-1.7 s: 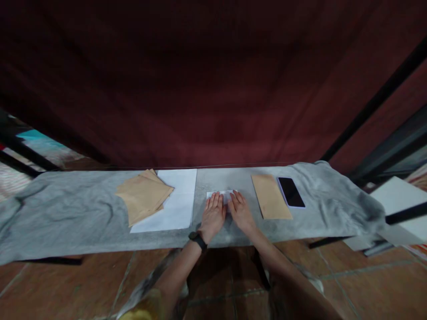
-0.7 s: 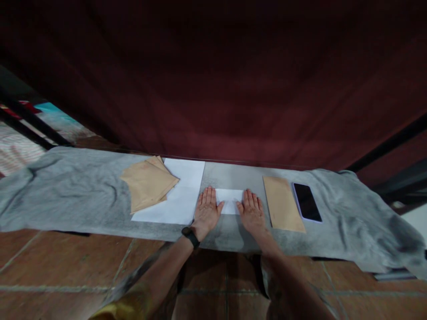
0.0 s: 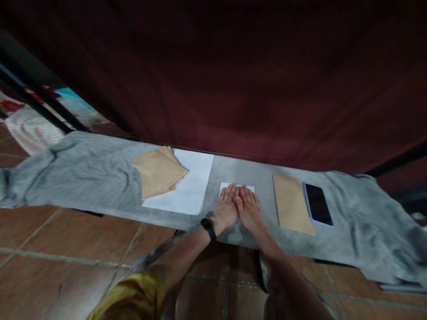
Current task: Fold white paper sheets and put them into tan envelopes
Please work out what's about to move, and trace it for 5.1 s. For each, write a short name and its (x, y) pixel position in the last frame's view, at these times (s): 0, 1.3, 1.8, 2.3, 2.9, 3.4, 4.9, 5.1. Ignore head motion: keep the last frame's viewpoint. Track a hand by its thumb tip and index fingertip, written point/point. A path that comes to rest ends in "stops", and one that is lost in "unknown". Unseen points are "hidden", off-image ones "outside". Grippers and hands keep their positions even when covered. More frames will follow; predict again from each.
left hand: (237, 203)/(239, 190) (239, 204)/(237, 191) (235, 199)/(233, 186) (235, 198)/(227, 184) (236, 202)/(238, 190) (230, 199)/(226, 186) (233, 205)/(238, 196) (240, 208)/(241, 195)
right hand: (238, 199)/(240, 189) (239, 200)/(238, 189) (241, 199)/(246, 187) (250, 202)/(254, 190) (237, 200)/(238, 189) (244, 203)/(249, 190) (242, 198)/(238, 188) (240, 198)/(236, 188)

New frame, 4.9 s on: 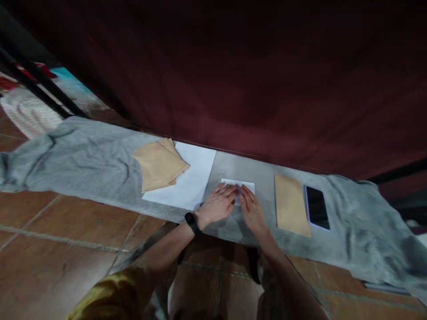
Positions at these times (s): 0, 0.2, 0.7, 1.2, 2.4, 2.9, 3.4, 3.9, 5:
left hand: (233, 204)/(238, 195) (240, 207)/(241, 194) (240, 208)/(241, 194) (238, 205)/(242, 193) (238, 199)/(236, 185) (235, 198)/(229, 181) (234, 197)/(228, 181) (232, 202)/(235, 187) (229, 200)/(225, 186)
right hand: (242, 198)/(238, 188) (240, 197)/(237, 187) (244, 200)/(246, 188) (257, 198)/(255, 191) (242, 198)/(247, 186) (246, 199)/(253, 187) (250, 198)/(256, 186) (236, 202)/(240, 189) (249, 202)/(255, 189)

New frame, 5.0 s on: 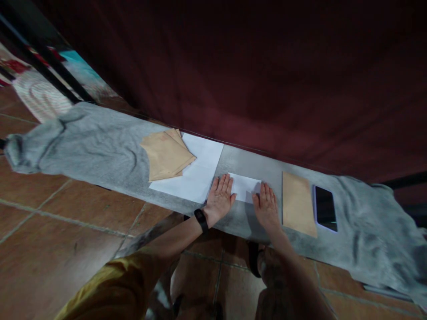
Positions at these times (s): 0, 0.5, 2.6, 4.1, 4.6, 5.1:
left hand: (234, 194)/(232, 180) (237, 194)/(238, 181) (227, 181)/(231, 167) (242, 197)/(245, 184) (238, 191)/(237, 178) (233, 189)/(229, 175)
right hand: (255, 197)/(262, 185) (242, 196)/(243, 185) (258, 192)/(255, 190) (245, 193)/(248, 182) (247, 194)/(254, 182) (252, 195)/(260, 184)

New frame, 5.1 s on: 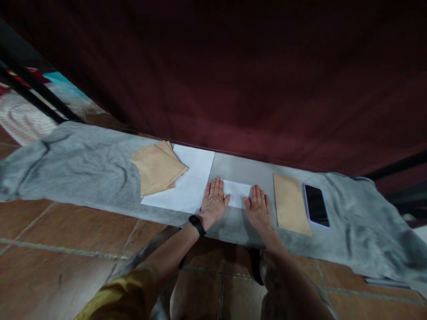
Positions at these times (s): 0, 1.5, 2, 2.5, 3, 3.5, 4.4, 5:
left hand: (227, 196)/(222, 182) (231, 201)/(221, 185) (232, 219)/(225, 199) (233, 225)/(229, 207) (235, 226)/(232, 208) (233, 211)/(228, 195) (233, 199)/(227, 184) (233, 199)/(227, 184)
right hand: (246, 200)/(253, 188) (244, 202)/(251, 189) (245, 201)/(252, 190) (222, 198)/(221, 190) (227, 193)/(227, 183) (235, 197)/(241, 186) (245, 201)/(252, 190) (248, 193)/(245, 184)

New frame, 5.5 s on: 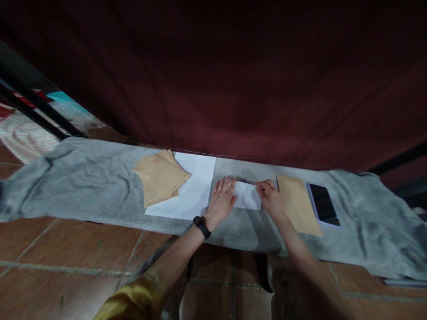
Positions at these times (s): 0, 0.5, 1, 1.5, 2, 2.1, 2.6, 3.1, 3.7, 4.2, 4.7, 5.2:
tan envelope: (161, 175) (161, 175) (161, 175) (160, 173) (206, 189) (206, 189) (221, 206) (222, 204) (222, 204) (226, 204) (231, 207) (225, 202)
left hand: (233, 195)/(234, 181) (229, 199)/(234, 199) (205, 185)/(203, 176) (177, 187)/(179, 182) (227, 213)/(232, 209) (234, 215)/(236, 206) (231, 230)/(237, 192) (234, 225)/(239, 191) (236, 223)/(243, 192) (232, 227)/(240, 192) (227, 223)/(236, 192) (222, 217)/(230, 187)
right hand: (259, 188)/(254, 187) (264, 198)/(257, 197) (249, 203)/(244, 192) (247, 204)/(243, 193) (229, 201)/(225, 199) (232, 204)/(228, 199) (247, 205)/(241, 200) (252, 198)/(250, 195) (250, 201)/(250, 199) (249, 196)/(248, 198) (259, 208)/(252, 203) (260, 200)/(259, 196)

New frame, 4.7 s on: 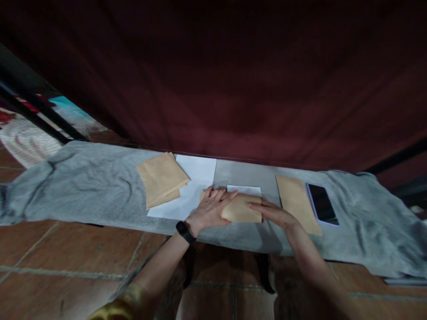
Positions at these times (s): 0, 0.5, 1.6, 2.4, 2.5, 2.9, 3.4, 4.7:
folded white paper sheet: (245, 190) (247, 191) (260, 183) (257, 191) (260, 195) (266, 195) (268, 191) (282, 187)
tan envelope: (232, 207) (225, 203) (213, 195) (218, 193) (223, 195) (227, 196) (232, 196) (243, 183)
left hand: (228, 224)/(237, 193) (223, 217)/(231, 188) (210, 210)/(211, 180) (216, 209)/(218, 178) (219, 212)/(222, 179) (223, 212)/(227, 181) (225, 211)/(230, 182) (228, 191)/(223, 171)
right hand: (259, 208)/(253, 203) (260, 201)/(260, 197) (276, 182)/(281, 185) (260, 189)/(260, 194) (254, 191)/(254, 197) (255, 191)/(252, 195) (249, 194)/(248, 197) (258, 192)/(256, 193)

